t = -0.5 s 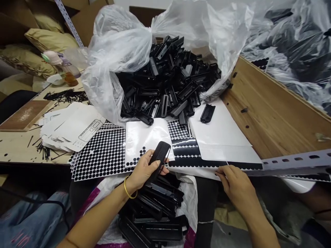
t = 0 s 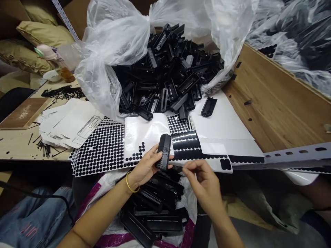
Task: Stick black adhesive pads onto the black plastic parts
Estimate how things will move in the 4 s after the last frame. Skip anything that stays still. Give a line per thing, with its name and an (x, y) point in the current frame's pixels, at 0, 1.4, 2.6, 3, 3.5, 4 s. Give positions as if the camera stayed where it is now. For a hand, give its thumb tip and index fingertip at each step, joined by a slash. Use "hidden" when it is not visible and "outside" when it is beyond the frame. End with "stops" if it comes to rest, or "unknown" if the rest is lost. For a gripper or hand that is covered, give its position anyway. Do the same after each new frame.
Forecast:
black ribbed plastic part: (163, 152) (161, 152) (138, 135) (145, 146) (151, 151) (153, 155)
oblong black adhesive pad: (178, 167) (165, 161) hidden hidden hidden hidden
small round black adhesive pad: hidden hidden (145, 149) (152, 148) (155, 151) hidden
left hand: (164, 152)/(166, 143) (165, 162)/(164, 141) (138, 132)/(138, 138) (145, 141)/(147, 141) (151, 146)/(152, 146) (155, 149)/(156, 150)
right hand: (187, 166)/(190, 168) (165, 159)/(164, 160) (146, 151)/(145, 151) (153, 146)/(154, 150) (157, 149)/(156, 153) (185, 154)/(184, 156)

